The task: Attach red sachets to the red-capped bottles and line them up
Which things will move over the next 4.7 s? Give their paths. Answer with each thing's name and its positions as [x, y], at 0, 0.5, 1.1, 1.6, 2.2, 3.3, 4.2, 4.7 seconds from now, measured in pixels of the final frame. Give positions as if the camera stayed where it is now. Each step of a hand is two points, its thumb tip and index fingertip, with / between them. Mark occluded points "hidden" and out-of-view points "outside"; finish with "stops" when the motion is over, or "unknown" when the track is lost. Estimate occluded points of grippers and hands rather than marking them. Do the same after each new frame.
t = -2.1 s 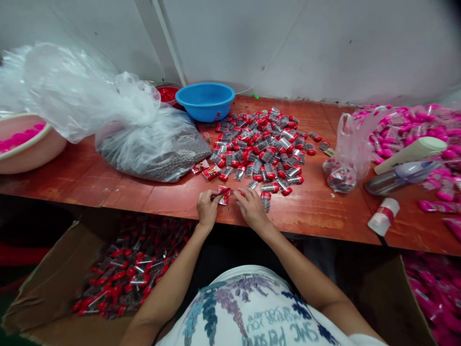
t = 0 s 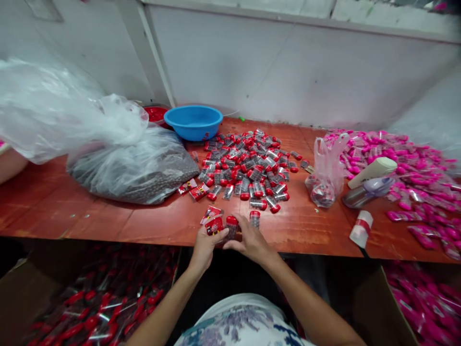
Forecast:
red-capped clear bottle: [254, 219] [254, 219] [254, 219] [254, 219] [254, 219] [256, 220] [248, 224] [248, 227]
red-capped clear bottle: [232, 227] [233, 226] [230, 225] [235, 215] stops
bunch of red sachets: [214, 226] [217, 224] [212, 221] [203, 225] [211, 234] [229, 223] [230, 230] [228, 220]
left hand: [229, 230]/[224, 217] [232, 228]/[224, 215] [228, 226]/[222, 213] [213, 222]/[211, 218] [223, 229]/[220, 225] [235, 222]/[228, 218] [233, 217]/[230, 215] [238, 220]/[231, 216]
right hand: [228, 239]/[231, 214] [231, 239]/[232, 220] [228, 238]/[228, 218] [227, 229]/[229, 207] [230, 228]/[226, 227] [259, 214]/[256, 212] [243, 230]/[246, 217] [244, 232]/[246, 223]

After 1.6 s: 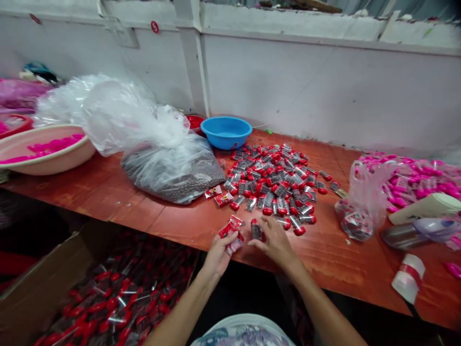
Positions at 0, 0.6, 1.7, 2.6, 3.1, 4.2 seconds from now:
red-capped clear bottle: [280, 238] [280, 238] [280, 240] [273, 244] [273, 248] [279, 247]
bunch of red sachets: [231, 236] [238, 246] [252, 239] [251, 246] [250, 235] [254, 233]
left hand: [238, 235]/[235, 229] [247, 244]/[244, 238] [258, 238]/[251, 233] [256, 233]/[253, 230] [263, 237]/[255, 231] [268, 242]/[259, 230]
right hand: [249, 244]/[253, 221] [254, 244]/[249, 241] [283, 234]/[280, 232] [266, 249]/[269, 235] [268, 252]/[270, 241] [273, 249]/[272, 238]

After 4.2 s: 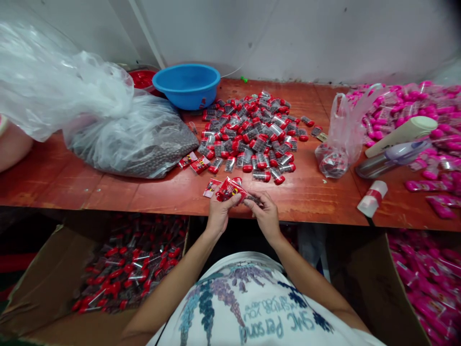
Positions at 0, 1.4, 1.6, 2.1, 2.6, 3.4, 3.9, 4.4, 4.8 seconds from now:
red-capped clear bottle: [252, 198] [255, 203] [258, 201] [307, 190] stops
red-capped clear bottle: [237, 182] [237, 182] [237, 182] [237, 182] [237, 182] [237, 196] [241, 201] [246, 201] [247, 202]
bunch of red sachets: [228, 190] [237, 200] [240, 203] [235, 206] [219, 202] [220, 202] [219, 194] stops
red printed sachet: [239, 193] [245, 199] [252, 198] [307, 190] stops
left hand: [241, 196]/[233, 187] [251, 206]/[245, 194] [253, 207]/[249, 199] [244, 203]/[239, 200] [228, 201]/[224, 197] [219, 190]/[217, 189] [229, 195]/[224, 189] [235, 202]/[228, 191] [239, 203]/[232, 194]
right hand: [248, 201]/[248, 192] [252, 212]/[250, 197] [262, 207]/[262, 196] [254, 206]/[255, 197] [235, 202]/[232, 194] [234, 202]/[237, 194] [236, 206]/[235, 195] [239, 207]/[238, 194] [242, 207]/[243, 199]

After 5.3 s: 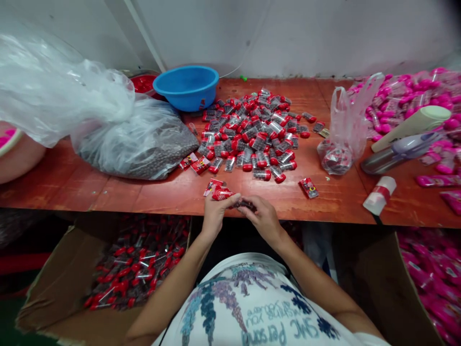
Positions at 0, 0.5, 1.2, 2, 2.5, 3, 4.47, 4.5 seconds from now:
red-capped clear bottle: [245, 204] [251, 203] [258, 201] [255, 201] [251, 203] stops
bunch of red sachets: [222, 195] [226, 190] [231, 189] [232, 192] stops
right hand: [241, 209]/[240, 201] [243, 207]/[247, 200] [251, 203]/[253, 196] [249, 204]/[251, 197] [246, 207]/[246, 199] [247, 208]/[247, 200] [248, 205]/[252, 198] [248, 206]/[251, 199]

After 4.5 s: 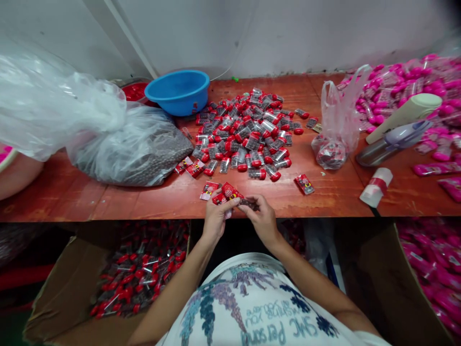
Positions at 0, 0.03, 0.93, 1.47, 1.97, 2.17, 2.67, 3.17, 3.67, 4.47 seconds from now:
red-capped clear bottle: [249, 203] [246, 204] [249, 202] [293, 187] stops
red-capped clear bottle: [256, 173] [256, 173] [256, 173] [256, 173] [256, 173] [256, 173] [252, 175] [244, 199] stops
bunch of red sachets: [225, 195] [225, 196] [233, 201] [233, 205] [225, 201] [224, 198] [220, 202] [222, 204] [222, 202] [220, 200]
red printed sachet: [234, 195] [233, 195] [244, 198] [293, 187] stops
left hand: [239, 200]/[228, 192] [239, 199]/[228, 191] [247, 203]/[242, 195] [240, 203]/[239, 195] [236, 201]/[230, 199] [235, 199]/[231, 198] [224, 194]/[221, 194] stops
right hand: [242, 206]/[246, 199] [242, 207]/[245, 200] [249, 207]/[247, 197] [274, 212]/[270, 208] [256, 225]/[247, 224] [237, 203]/[239, 188] [246, 181]/[252, 172] [240, 204]/[242, 190] stops

